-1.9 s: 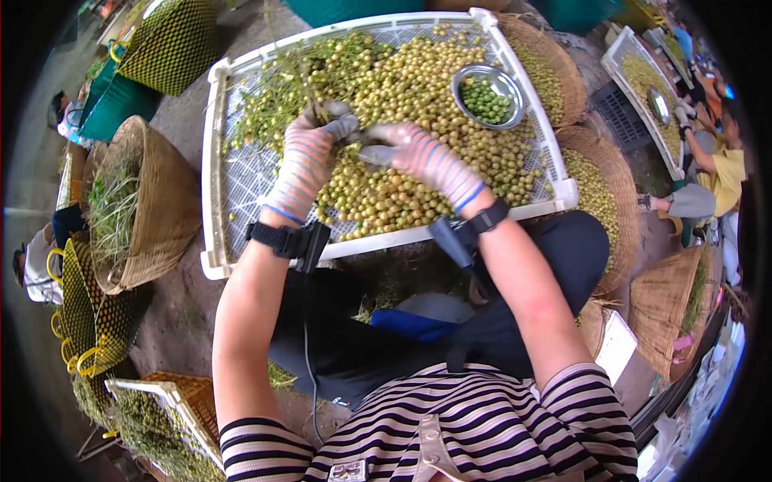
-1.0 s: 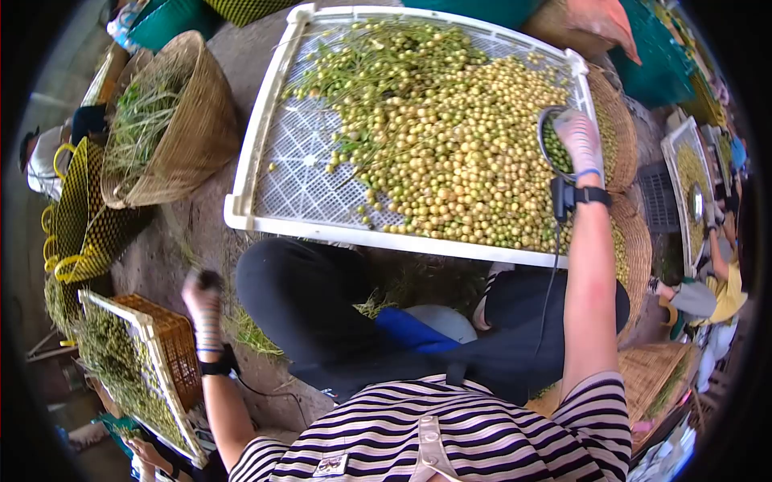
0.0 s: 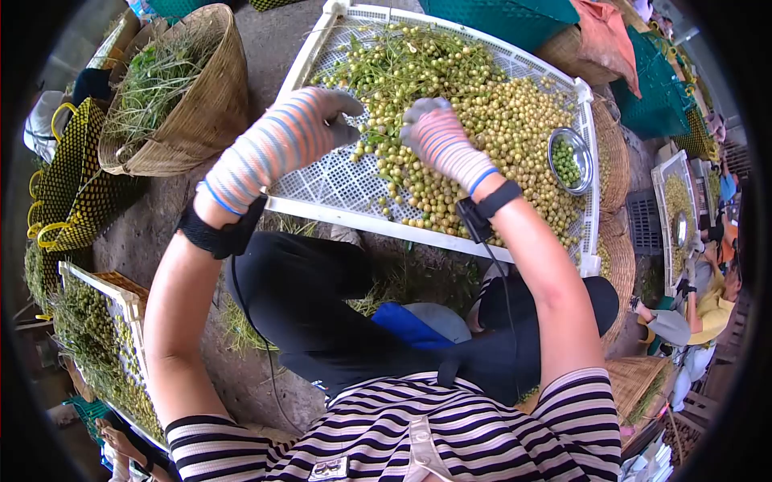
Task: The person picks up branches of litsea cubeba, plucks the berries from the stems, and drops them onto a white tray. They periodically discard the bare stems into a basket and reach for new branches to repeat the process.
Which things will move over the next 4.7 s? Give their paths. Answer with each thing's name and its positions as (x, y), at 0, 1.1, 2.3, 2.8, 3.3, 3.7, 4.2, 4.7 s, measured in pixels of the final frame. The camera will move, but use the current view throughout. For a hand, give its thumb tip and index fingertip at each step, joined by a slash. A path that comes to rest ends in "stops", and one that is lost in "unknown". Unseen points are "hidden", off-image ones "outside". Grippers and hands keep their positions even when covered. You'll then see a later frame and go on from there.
forked litsea branch: hidden (442, 99) (439, 84) (414, 68) (410, 79) (416, 87) (414, 88) (381, 65)
left hand: (357, 136)/(359, 114) (456, 95)/(448, 93) (447, 73)/(444, 69) (403, 57)/(401, 58) (404, 62)/(403, 64) (411, 68)/(413, 70) (408, 69)/(409, 72) (369, 49)/(368, 52)
right hand: (412, 136)/(408, 132) (469, 134)/(481, 132) (459, 116)/(469, 101) (462, 132)/(469, 84) (444, 129)/(436, 139) (464, 128)/(445, 138) (462, 138)/(477, 135) (486, 125)/(481, 110)

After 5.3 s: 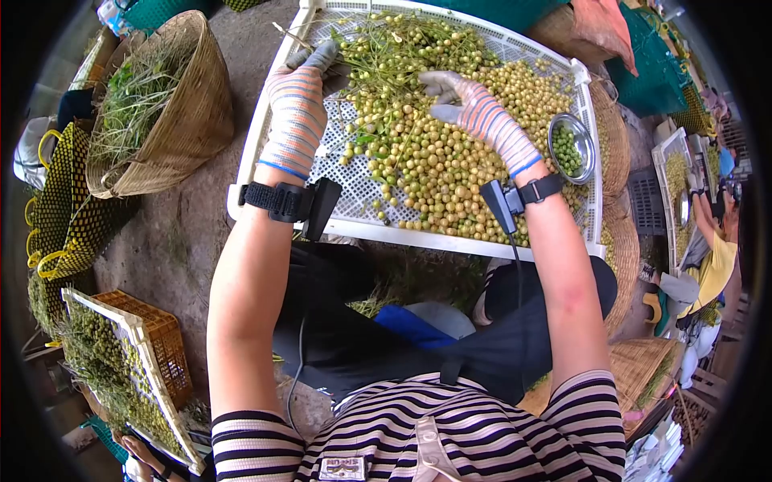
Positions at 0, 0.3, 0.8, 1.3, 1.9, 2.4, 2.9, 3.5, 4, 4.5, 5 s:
forked litsea branch: (341, 61) (342, 66) (291, 66) (285, 58) (394, 75) (386, 64) (393, 62) (379, 64) (379, 68) (381, 61) (377, 60)
left hand: (330, 48)/(331, 46) (329, 49)/(330, 50) (287, 39)/(286, 37) (294, 35)/(290, 32) (429, 64)/(421, 59) (406, 65)/(407, 70) (410, 68)/(409, 70) (404, 54)/(396, 58) (398, 63)/(394, 60) (407, 57)/(405, 55) (405, 63)/(400, 60)
right hand: (430, 111)/(421, 80) (415, 101)/(416, 99) (403, 127)/(398, 125) (395, 85)/(394, 75) (422, 97)/(413, 86) (431, 122)/(425, 112) (474, 111)/(458, 104) (484, 104)/(467, 103) (403, 115)/(396, 116) (552, 119)/(567, 97) (412, 116)/(421, 102)

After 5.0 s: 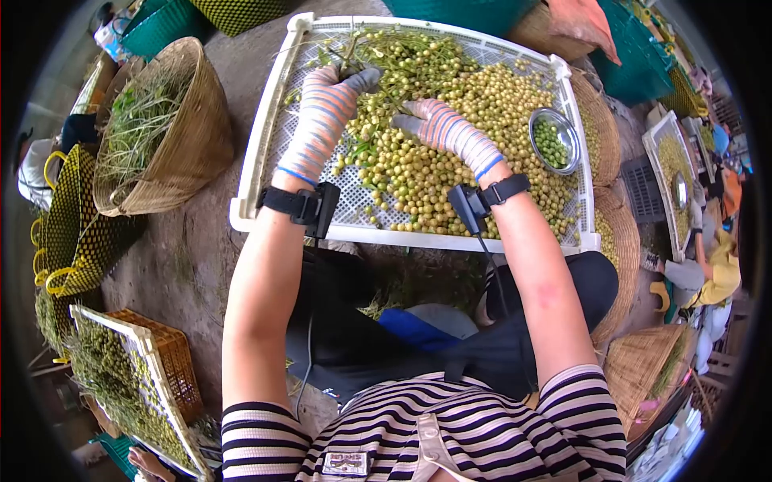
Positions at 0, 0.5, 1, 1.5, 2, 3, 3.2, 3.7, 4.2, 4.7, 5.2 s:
forked litsea branch: (352, 75) (382, 95) (378, 80) (354, 71) (279, 75) (336, 72) (335, 58) (375, 82) (355, 101) (388, 105) (383, 106)
left hand: (377, 75)/(373, 72) (400, 97)/(395, 100) (391, 79)/(393, 86) (374, 67)/(373, 67) (295, 61)/(299, 68) (356, 68)/(351, 69) (351, 58)/(346, 56) (401, 86)/(398, 85) (373, 75)/(372, 80) (408, 99)/(400, 98) (396, 118)/(385, 114)
right hand: (392, 123)/(401, 110) (396, 124)/(390, 118) (407, 127)/(408, 89) (428, 121)/(438, 120) (366, 107)/(363, 104) (388, 43)/(405, 44) (391, 41)/(402, 57) (385, 62)/(390, 68) (453, 75)/(446, 87) (433, 87)/(439, 86) (387, 115)/(392, 100)

